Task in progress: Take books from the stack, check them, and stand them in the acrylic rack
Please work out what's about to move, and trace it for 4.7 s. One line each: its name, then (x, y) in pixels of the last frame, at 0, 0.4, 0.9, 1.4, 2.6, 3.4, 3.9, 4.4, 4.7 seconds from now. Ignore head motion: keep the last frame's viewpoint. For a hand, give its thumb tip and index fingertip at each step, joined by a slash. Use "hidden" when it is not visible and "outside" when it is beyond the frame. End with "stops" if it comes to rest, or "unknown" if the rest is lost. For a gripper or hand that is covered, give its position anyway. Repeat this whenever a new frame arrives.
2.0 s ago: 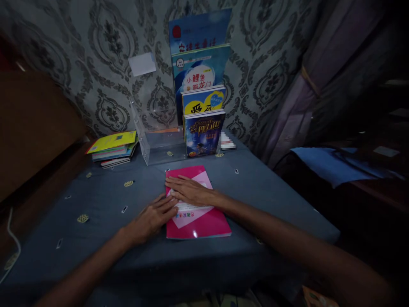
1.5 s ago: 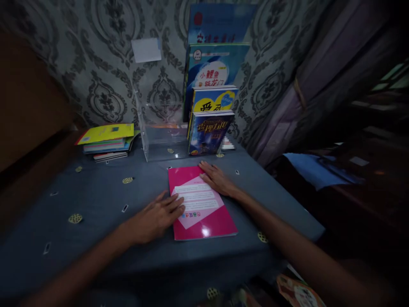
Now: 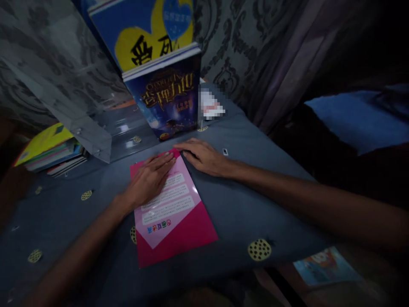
pink picture puzzle book: (167, 203) (169, 202) (170, 202) (169, 201) (182, 270) (122, 233) (166, 197) stops
left hand: (166, 173)/(179, 159) (187, 221)/(214, 210) (154, 204)/(169, 192) (127, 179)/(139, 172) outside/(155, 274) (38, 222)/(85, 197) (132, 185)/(133, 174) (132, 184)/(136, 171) (134, 183)/(137, 169)
right hand: (183, 152)/(169, 147) (178, 160)/(171, 154) (177, 164)/(172, 158) (136, 200)/(129, 193) outside (123, 181)/(139, 161) (173, 165)/(175, 158) (127, 189)/(123, 169) (166, 170)/(153, 156)

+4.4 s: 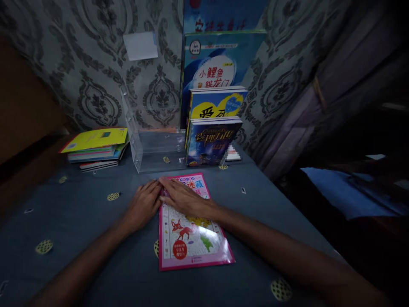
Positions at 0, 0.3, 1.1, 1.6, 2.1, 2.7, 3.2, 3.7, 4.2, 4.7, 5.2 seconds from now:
pink picture puzzle book: (190, 219) (190, 219) (189, 217) (189, 216) (190, 217) (189, 217) (185, 215) (187, 218) (187, 220) (166, 214) (167, 215)
left hand: (160, 196)/(165, 185) (163, 195)/(165, 184) (203, 198)/(210, 191) (223, 263)/(236, 255) (221, 275)/(238, 269) (155, 186)/(164, 182) (154, 188)/(163, 183) (159, 187)/(165, 185) (177, 183)/(177, 184) (208, 190)/(192, 186) (203, 194)/(193, 193)
right hand: (159, 199)/(156, 180) (194, 191)/(185, 176) (206, 179)/(196, 172) (204, 183)/(194, 174) (200, 193)/(193, 178) (184, 194)/(177, 187) (162, 255)/(152, 246) (186, 230)/(175, 222) (204, 182)/(196, 176) (208, 178)/(198, 174) (211, 177)/(202, 174)

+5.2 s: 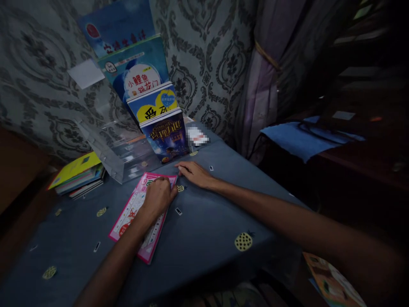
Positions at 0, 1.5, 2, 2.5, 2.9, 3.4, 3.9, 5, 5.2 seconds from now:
pink picture puzzle book: (146, 212) (151, 213) (158, 206) (159, 206) (156, 206) (153, 206) (151, 206) (146, 207) (146, 208)
left hand: (173, 185)/(167, 186) (143, 190)/(145, 186) (140, 187)/(144, 180) (140, 188)/(145, 180) (140, 189)/(144, 180) (143, 190)/(148, 183) (175, 234)/(183, 221) (131, 256)/(140, 240) (130, 229)/(137, 217)
right hand: (178, 167)/(172, 167) (169, 180)/(163, 180) (159, 183)/(154, 181) (166, 182)/(159, 174) (179, 198)/(167, 194) (188, 226)/(174, 224) (188, 227)/(180, 230) (171, 253)/(158, 248) (167, 252)/(155, 249)

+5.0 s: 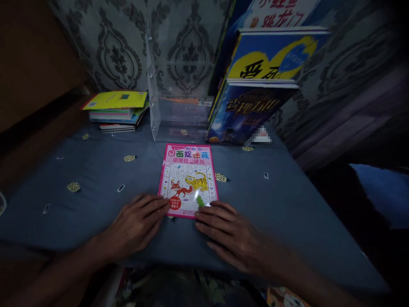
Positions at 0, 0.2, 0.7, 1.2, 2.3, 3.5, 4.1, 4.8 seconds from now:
left hand: (159, 218)/(172, 208) (161, 191)/(170, 183) (169, 152)/(173, 146) (170, 154)/(179, 148) (173, 152)/(181, 147) (210, 186)/(221, 184) (214, 225)/(227, 224) (163, 148)/(174, 142)
right hand: (207, 240)/(192, 226) (207, 238)/(192, 227) (201, 167)/(195, 160) (178, 159)/(172, 147) (214, 151)/(204, 144) (213, 149)/(204, 142) (211, 151)/(203, 144) (187, 156)/(178, 151)

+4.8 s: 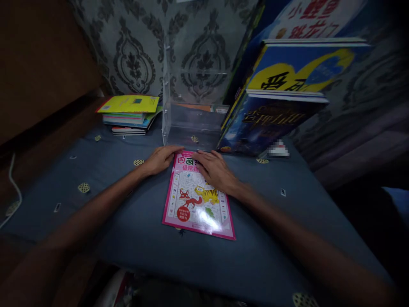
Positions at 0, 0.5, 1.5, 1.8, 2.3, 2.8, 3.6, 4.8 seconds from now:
pink picture puzzle book: (199, 193) (197, 191) (197, 190) (196, 190) (198, 191) (198, 191) (199, 189) (197, 174)
left hand: (173, 154)/(185, 149) (174, 156)/(184, 149) (177, 161)/(185, 155) (177, 161)/(184, 157) (178, 163)/(184, 158) (177, 161)/(182, 156) (185, 163)/(190, 158) (168, 144)/(180, 151)
right hand: (197, 165)/(189, 158) (172, 201)/(161, 193) (197, 246)/(185, 215) (209, 228)/(199, 199) (208, 172)/(205, 159) (210, 178)/(212, 164) (210, 177)/(210, 163) (221, 180)/(215, 175)

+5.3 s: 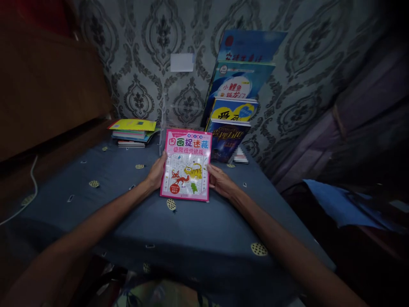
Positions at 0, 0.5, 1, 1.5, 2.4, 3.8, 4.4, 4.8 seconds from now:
pink picture puzzle book: (187, 165) (187, 164) (187, 167) (191, 176) (187, 176) (183, 185) (184, 179) (187, 181)
left hand: (166, 152)/(176, 155) (168, 148)/(177, 154) (166, 148)/(175, 156) (180, 158)/(176, 161) unknown
right hand: (203, 166)/(199, 167) (205, 164)/(198, 167) (206, 167)/(199, 170) (210, 169)/(205, 175) (211, 173)/(203, 179) (199, 181)/(195, 174) (203, 170)/(198, 169) (202, 168)/(197, 171)

